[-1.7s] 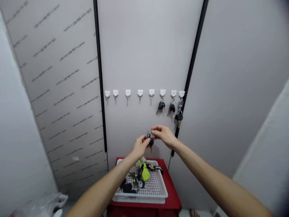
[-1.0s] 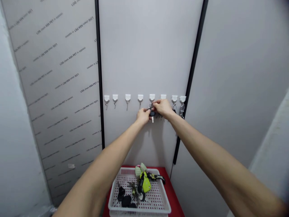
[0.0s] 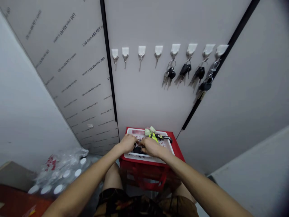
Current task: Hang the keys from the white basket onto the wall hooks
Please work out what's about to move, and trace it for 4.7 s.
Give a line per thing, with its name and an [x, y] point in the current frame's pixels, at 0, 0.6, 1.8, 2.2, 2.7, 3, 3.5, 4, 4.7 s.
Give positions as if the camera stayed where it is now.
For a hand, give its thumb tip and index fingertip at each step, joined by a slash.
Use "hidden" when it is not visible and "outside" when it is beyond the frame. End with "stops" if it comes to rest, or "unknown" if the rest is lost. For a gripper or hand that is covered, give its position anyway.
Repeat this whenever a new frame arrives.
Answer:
small black-headed key bunch: [136, 139] [138, 135] [156, 67] [156, 69] stops
key bunch with black oval fob: [137, 149] [137, 149] [137, 149] [137, 149] [137, 149] [141, 146] [140, 117] [138, 66] [139, 74]
left hand: [134, 144]/[138, 144] [136, 132]/[138, 133] [153, 63]/[154, 63] [145, 115]/[147, 114] [141, 150]/[143, 150] [143, 143]/[144, 144] [141, 112]/[141, 112] [138, 56]/[137, 56] [136, 75]/[136, 72]
right hand: [143, 148]/[140, 148] [141, 136]/[138, 135] [157, 64]/[158, 61] [153, 113]/[150, 108] [150, 152]/[148, 154] [146, 148]/[146, 152] [144, 116]/[141, 116] [143, 61]/[143, 57] [147, 84]/[145, 81]

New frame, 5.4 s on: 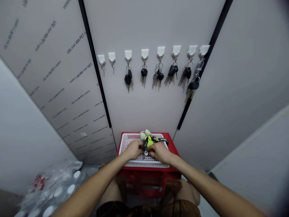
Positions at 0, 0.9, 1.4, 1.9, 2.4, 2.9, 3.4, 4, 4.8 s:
keys with gold wheel keychain: [145, 152] [143, 153] [144, 156] [145, 155] [143, 152] [131, 123] [115, 78] [115, 85] [115, 85]
left hand: [142, 152]/[143, 151] [139, 154]/[141, 152] [137, 154]/[140, 151] [142, 158]/[143, 155] [143, 144]/[144, 145] [130, 108]/[131, 111] [107, 63]/[109, 64] [113, 100]/[114, 98] [150, 141]/[153, 137]
right hand: [152, 153]/[148, 153] [147, 150]/[145, 151] [150, 153]/[147, 155] [152, 160]/[148, 158] [146, 143]/[147, 144] [133, 118]/[132, 116] [112, 72]/[112, 62] [130, 104]/[126, 101] [159, 138]/[157, 138]

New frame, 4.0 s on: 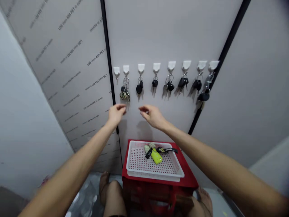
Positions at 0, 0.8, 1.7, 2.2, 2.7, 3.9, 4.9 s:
keychain with neon green tag and black strap: [155, 154] [161, 154] [131, 125] [111, 111] [115, 114] [117, 115] [117, 115]
left hand: [125, 107]/[126, 105] [160, 151]/[162, 146] [133, 99]/[135, 100] [115, 78]/[117, 84] [117, 85]/[117, 91] [148, 156]/[150, 156] [155, 135]/[153, 121]
right hand: [141, 112]/[138, 109] [169, 149]/[167, 147] [141, 96]/[143, 95] [115, 76]/[115, 75] [115, 83]/[114, 80] [159, 160]/[154, 160] [162, 137]/[157, 127]

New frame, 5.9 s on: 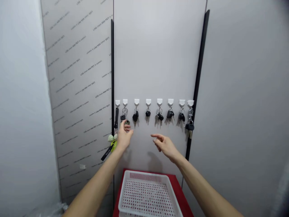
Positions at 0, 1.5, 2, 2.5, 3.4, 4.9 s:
small black-headed key bunch: [148, 114] [148, 114] [148, 114] [149, 113] [150, 111] [153, 164]
key bunch with black oval fob: [135, 117] [142, 130] [156, 177] hidden hidden hidden
keys with gold wheel keychain: [125, 119] [124, 110] hidden hidden hidden hidden
keychain with neon green tag and black strap: [113, 140] [114, 118] hidden hidden [133, 178] [133, 178]
left hand: [133, 130]/[127, 120] [126, 100]/[124, 102] unknown
right hand: [153, 139]/[150, 135] [142, 128]/[141, 131] [159, 181]/[156, 178] [162, 191]/[160, 191] [158, 113]/[162, 108] [170, 112]/[171, 111]

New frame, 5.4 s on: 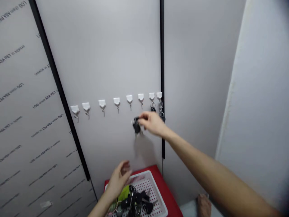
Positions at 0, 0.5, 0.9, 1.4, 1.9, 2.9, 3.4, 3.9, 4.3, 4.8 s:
black-headed keys on a ring: [153, 109] [153, 109] [153, 111] [154, 99] [148, 102] hidden hidden hidden hidden hidden
keys on metal carabiner clip: [162, 114] [162, 114] [160, 108] [168, 106] [162, 112] hidden hidden hidden hidden hidden
left hand: [131, 173]/[130, 164] [132, 195]/[136, 190] [132, 198]/[135, 193] [131, 198]/[134, 194] [130, 197]/[134, 195] [119, 144]/[124, 158] [118, 125]/[123, 143] [119, 136]/[123, 154] [130, 170]/[130, 179] [124, 192]/[125, 188]
right hand: [139, 122]/[137, 122] [156, 115]/[159, 109] [153, 111]/[155, 112] [155, 99]/[157, 102] [148, 107]/[149, 109] [133, 144]/[136, 159] [136, 120]/[137, 138] [132, 131]/[135, 148] [131, 166]/[138, 177] [144, 198]/[141, 189]

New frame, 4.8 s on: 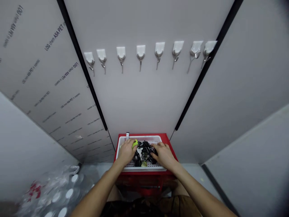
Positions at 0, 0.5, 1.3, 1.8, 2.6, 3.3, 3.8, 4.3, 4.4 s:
keys on metal carabiner clip: hidden hidden [153, 143] [164, 134] [199, 81] [196, 84] stops
left hand: [136, 145]/[137, 143] [137, 146]/[140, 144] [148, 144]/[149, 142] [166, 125]/[167, 121] [203, 87]/[206, 76] [142, 145]/[145, 142] [142, 150]/[144, 148] stops
right hand: [153, 153]/[151, 147] [157, 148]/[154, 148] [159, 140]/[158, 139] [169, 128]/[166, 127] [211, 63]/[212, 63] [156, 143]/[153, 142] [149, 143]/[148, 144] stops

